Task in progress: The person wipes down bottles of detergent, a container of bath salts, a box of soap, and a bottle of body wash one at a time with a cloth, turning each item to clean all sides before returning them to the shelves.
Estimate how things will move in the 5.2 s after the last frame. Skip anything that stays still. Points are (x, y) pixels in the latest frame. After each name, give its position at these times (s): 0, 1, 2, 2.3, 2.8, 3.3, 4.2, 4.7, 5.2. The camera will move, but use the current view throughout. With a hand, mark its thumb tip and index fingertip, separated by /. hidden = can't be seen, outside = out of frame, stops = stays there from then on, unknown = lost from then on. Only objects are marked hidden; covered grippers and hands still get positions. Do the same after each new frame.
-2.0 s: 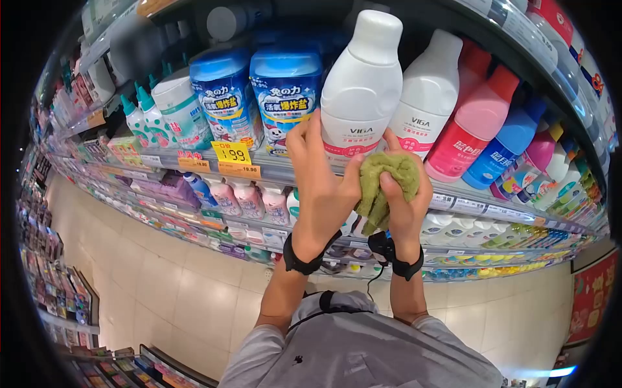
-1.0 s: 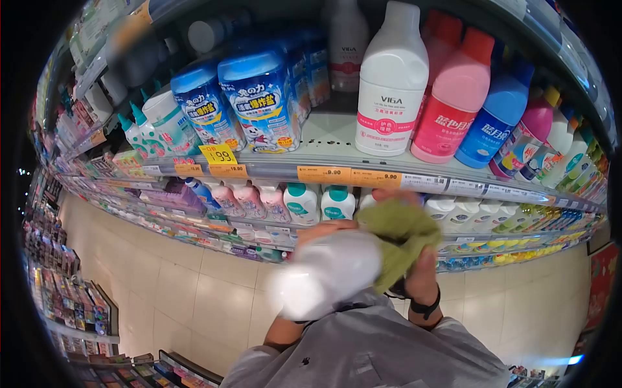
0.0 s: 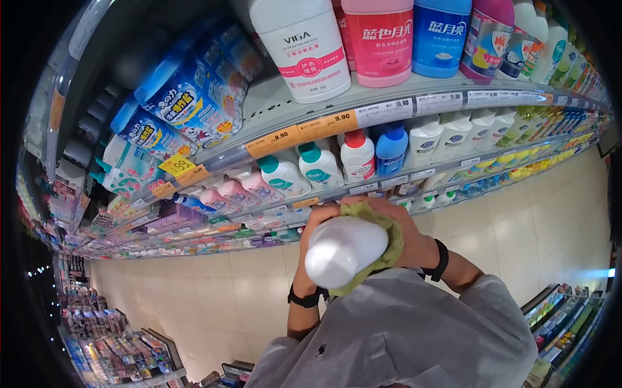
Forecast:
white VIGA bottle with pink label: (350, 248) (352, 224) (297, 218) (291, 210) (296, 235) (327, 233) (226, 196) (232, 142) (228, 70)
green cleaning cloth: (386, 241) (378, 282) (366, 216) (372, 220) (395, 191) (404, 165) (311, 206) (299, 162) (268, 126)
left hand: (358, 253)/(336, 209) (369, 247)/(359, 209) (342, 239)/(313, 198) (317, 240)/(300, 195) (325, 274)/(264, 209) (346, 262)/(305, 202) (232, 181)/(213, 163) (239, 132)/(200, 113) (246, 104)/(194, 95)
right hand: (358, 267)/(350, 205) (370, 287)/(365, 250) (350, 230)/(350, 181) (350, 229)/(373, 199) (399, 195)/(358, 171) (409, 171)/(350, 158) (308, 212)/(279, 154) (279, 170)/(272, 97) (263, 138)/(268, 71)

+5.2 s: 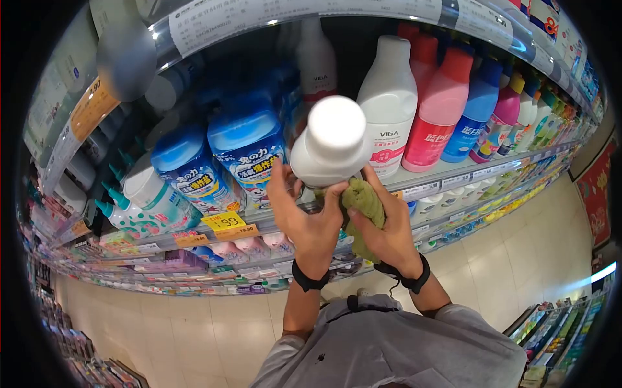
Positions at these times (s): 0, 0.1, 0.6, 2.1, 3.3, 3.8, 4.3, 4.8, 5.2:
white VIGA bottle with pink label: (331, 147) (325, 134) (324, 125) (328, 119) stops
green cleaning cloth: (363, 207) (360, 203) (362, 199) (329, 222) (304, 246) (342, 269) (310, 278) (286, 304) (293, 296)
blue container of cleaning salts: (249, 150) (249, 150) (249, 150) (249, 150) (297, 187) (271, 223) (263, 251) (244, 266) (251, 264)
left hand: (340, 183)/(288, 161) (340, 175)/(288, 159) (337, 185)/(299, 155) (270, 211)/(247, 196) (268, 215)/(226, 190) (310, 271)/(235, 247) (289, 300)/(237, 264) (274, 313)/(221, 274) (271, 312)/(215, 272)
right hand: (355, 215)/(367, 159) (352, 209)/(363, 156) (355, 204)/(360, 176) (334, 224)/(329, 199) (303, 256)/(311, 236) (349, 263)/(360, 241) (298, 296)/(312, 237) (265, 314)/(288, 266) (271, 308)/(293, 254)

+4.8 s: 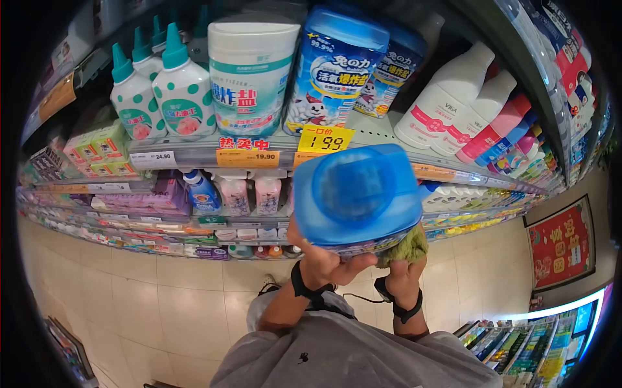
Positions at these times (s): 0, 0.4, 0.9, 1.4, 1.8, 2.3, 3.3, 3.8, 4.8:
green cleaning cloth: (408, 245) (418, 236) (424, 243) (396, 254) (414, 205) (440, 192) (453, 167) (410, 206) (369, 276)
blue container of cleaning salts: (358, 199) (378, 195) (396, 200) (343, 215) (309, 229) (323, 217) (369, 198) (346, 228) (414, 226)
left hand: (376, 262)/(313, 207) (387, 258)/(322, 200) (398, 253)/(373, 196) (355, 268)/(336, 201) (362, 288)/(354, 223) (362, 284)/(349, 216) (403, 242)/(400, 211) (340, 196)/(351, 168) (388, 228)/(389, 202)
right hand: (391, 257)/(399, 207) (407, 247)/(402, 196) (433, 235)/(414, 195) (374, 245)/(395, 213) (376, 242)/(386, 205) (423, 216)/(394, 189) (426, 199)/(433, 176) (414, 232)/(413, 186) (352, 334)/(347, 330)

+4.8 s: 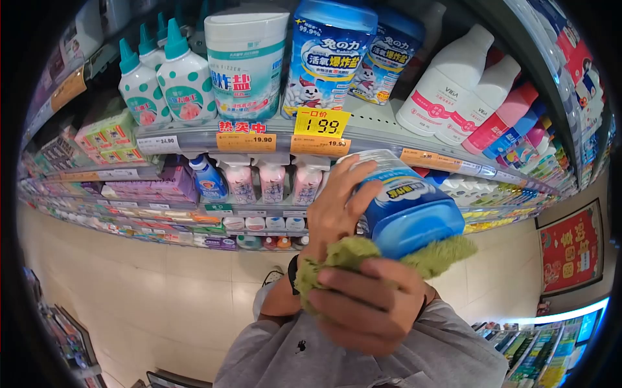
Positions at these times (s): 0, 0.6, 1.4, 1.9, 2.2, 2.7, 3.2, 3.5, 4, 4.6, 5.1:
green cleaning cloth: (355, 257) (463, 215) (416, 183) (411, 166) (412, 174) (402, 163) (354, 146) (351, 138) (364, 164) (340, 256) (356, 177)
blue container of cleaning salts: (403, 206) (418, 210) (416, 123) (399, 81) (400, 79) stops
blue container of cleaning salts: (328, 60) (328, 60) (328, 60) (328, 60) (328, 60) (328, 60) (331, 54) (329, 52) (317, 52) (259, 176) (289, 201)
left hand: (382, 211)/(380, 183) (405, 213)/(411, 185) (411, 142)/(380, 96) (412, 132)/(377, 85) (412, 147)/(394, 99) (410, 146)/(391, 109) (344, 112)/(292, 65) (348, 103)/(281, 57) (341, 107)/(260, 74) (307, 222)/(271, 171) (327, 229)/(306, 175)
right hand: (334, 318)/(328, 313) (454, 213)/(466, 192) (430, 175)/(428, 144) (421, 161)/(418, 121) (414, 166)/(405, 143) (412, 161)/(404, 138) (370, 133)/(355, 102) (361, 123)/(344, 95) (375, 149)/(361, 133) (370, 254)/(345, 245) (335, 234)/(358, 144)

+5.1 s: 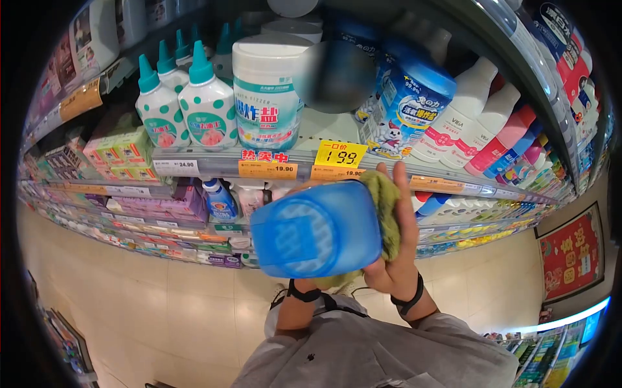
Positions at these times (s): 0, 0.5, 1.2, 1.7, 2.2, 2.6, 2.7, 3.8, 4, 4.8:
green cleaning cloth: (385, 213) (385, 218) (364, 213) (395, 193) (403, 227) (447, 228) (469, 218) (384, 275) (435, 256) (399, 224)
blue container of cleaning salts: (317, 230) (284, 204) (285, 185) (327, 176) (347, 189) (387, 201) (397, 200) (344, 253) (367, 248) (315, 265)
left hand: (349, 254)/(326, 204) (317, 259)/(271, 205) (317, 237)/(272, 189) (361, 232)/(329, 193) (365, 244)/(330, 190) (397, 251)/(354, 181) (408, 250)/(363, 179) (335, 260)/(332, 224) (345, 262)/(333, 226) (319, 249)/(309, 212)
right hand: (366, 262)/(387, 184) (381, 239)/(408, 194) (366, 249)/(360, 216) (390, 234)/(394, 201) (383, 245)/(401, 227) (412, 233)/(421, 203) (424, 224)/(442, 192) (387, 310)/(390, 292) (428, 243)/(434, 242) (391, 238)/(396, 223)

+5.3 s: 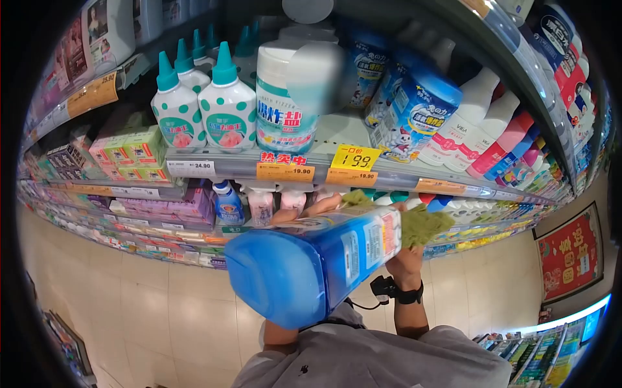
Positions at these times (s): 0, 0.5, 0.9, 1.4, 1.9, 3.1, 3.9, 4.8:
green cleaning cloth: (420, 225) (398, 233) (437, 224) (418, 171) (400, 156) (401, 167) (341, 145) (345, 145)
blue container of cleaning salts: (313, 260) (321, 258) (406, 188) (367, 128) (367, 100) (383, 97) (374, 88) (374, 88)
white tub with teal label: (290, 99) (290, 99) (290, 99) (290, 99) (290, 99) (290, 99) (298, 89) (296, 89)
left hand: (287, 249)/(291, 200) (269, 225)/(308, 183) (306, 165)/(349, 105) (356, 150)/(354, 107) (374, 140)/(342, 91) (373, 155)/(353, 112) (301, 130)/(284, 78) (312, 107)/(268, 64)
right hand: (392, 246)/(392, 214) (382, 249)/(402, 203) (419, 239)/(424, 172) (415, 186)/(411, 160) (402, 171)/(393, 156) (404, 180)/(390, 156) (330, 164)/(317, 131) (335, 168)/(328, 136)

